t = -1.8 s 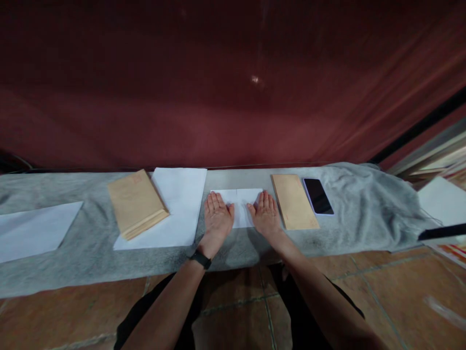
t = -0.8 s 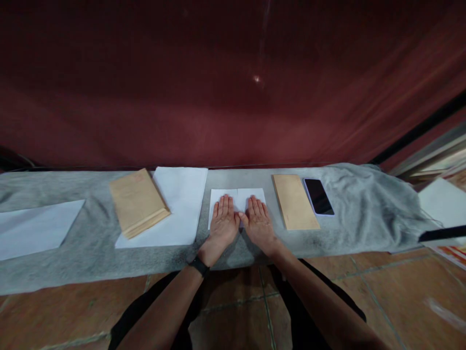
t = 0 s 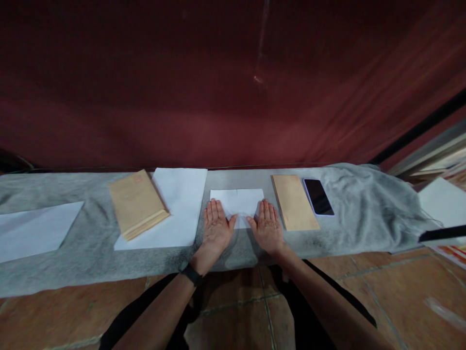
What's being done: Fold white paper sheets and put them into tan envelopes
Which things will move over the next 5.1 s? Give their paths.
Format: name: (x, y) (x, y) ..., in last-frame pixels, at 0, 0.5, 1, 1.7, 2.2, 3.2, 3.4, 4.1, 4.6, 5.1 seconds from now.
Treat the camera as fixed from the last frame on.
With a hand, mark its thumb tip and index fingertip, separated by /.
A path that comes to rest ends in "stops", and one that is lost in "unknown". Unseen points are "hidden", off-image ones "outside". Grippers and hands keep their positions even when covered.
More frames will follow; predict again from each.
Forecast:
left hand: (233, 216)/(217, 202) (237, 225)/(234, 208) (234, 228)/(233, 210) (239, 227)/(222, 209) (235, 228)/(218, 209) (238, 243)/(238, 221) (237, 242)/(234, 219) (243, 240)/(224, 218) stops
right hand: (248, 219)/(261, 203) (243, 228)/(245, 212) (239, 227)/(242, 210) (247, 226)/(259, 207) (251, 227)/(263, 209) (239, 245)/(241, 223) (240, 244)/(245, 220) (249, 240)/(260, 216) (254, 237)/(265, 216) (255, 238)/(267, 217)

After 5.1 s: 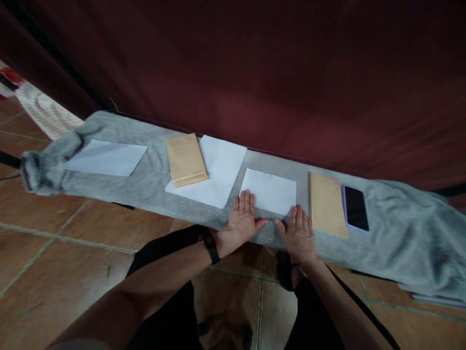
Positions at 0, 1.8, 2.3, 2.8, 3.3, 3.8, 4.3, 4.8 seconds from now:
folded white paper sheet: (268, 192) (266, 191) (267, 184) (274, 187) (271, 200) stops
left hand: (266, 221)/(252, 196) (252, 180)/(247, 167) (260, 178)/(257, 180) (265, 202)/(272, 201) (259, 219)/(270, 211) (253, 217)/(269, 213) (262, 223)/(271, 222) (262, 225)/(271, 223)
right hand: (277, 222)/(294, 208) (277, 194)/(286, 183) (279, 191)/(288, 182) unknown

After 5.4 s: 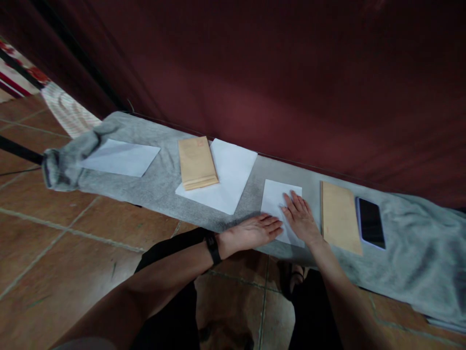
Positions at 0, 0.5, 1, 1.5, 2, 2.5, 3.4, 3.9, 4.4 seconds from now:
folded white paper sheet: (282, 212) (281, 211) (280, 209) (281, 204) (283, 198) (283, 194) stops
left hand: (268, 234)/(281, 233) (260, 223)/(273, 208) (254, 209)/(272, 208) (254, 207)/(268, 206) (265, 200)/(264, 203) (264, 198)/(259, 203) (289, 227)/(291, 209) (289, 218)/(290, 202) (284, 202)/(286, 191)
right hand: (285, 210)/(285, 196) (286, 213)/(285, 198) (298, 217)/(287, 205) (300, 225)/(289, 213) (296, 212)/(293, 208) (295, 208)/(296, 206) (295, 208)/(304, 197) (293, 208)/(291, 196) (289, 203)/(289, 191)

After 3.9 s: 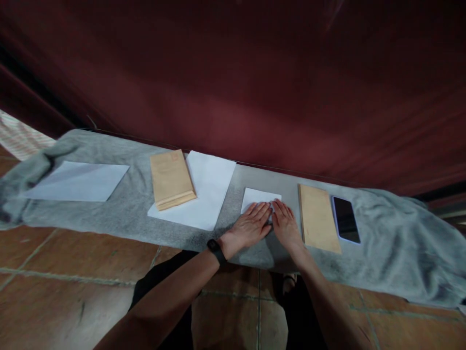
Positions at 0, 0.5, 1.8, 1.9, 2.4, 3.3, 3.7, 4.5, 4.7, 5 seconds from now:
left hand: (270, 227)/(271, 210) (265, 210)/(267, 198) (253, 203)/(249, 188) (254, 207)/(254, 191) (259, 210)/(255, 194) (262, 212)/(260, 198) (262, 212)/(261, 198) (251, 200)/(252, 188) stops
right hand: (275, 216)/(272, 203) (270, 211)/(269, 199) (270, 207)/(275, 194) (264, 210)/(266, 195) (265, 210)/(270, 197) (273, 209)/(281, 197) (273, 209)/(281, 197) (270, 206)/(273, 194) stops

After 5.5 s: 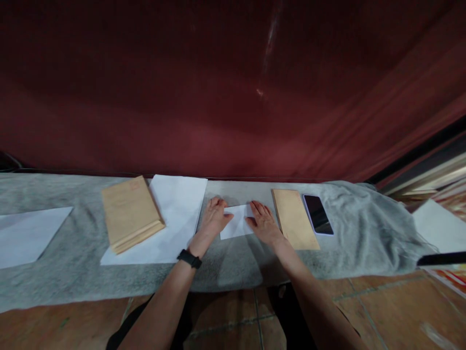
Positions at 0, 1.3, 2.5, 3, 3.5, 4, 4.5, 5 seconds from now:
left hand: (228, 214)/(227, 210) (223, 238)/(229, 242) (238, 234)/(238, 218) (240, 234)/(238, 217) (242, 232)/(238, 215) (241, 230)/(242, 214) (231, 226)/(227, 208) (233, 234)/(239, 221)
right hand: (248, 219)/(249, 204) (254, 225)/(244, 218) (246, 224)/(242, 212) (250, 214)/(248, 212) (246, 210)/(243, 208) (239, 222)/(237, 209) (243, 226)/(249, 209) (246, 226)/(253, 211)

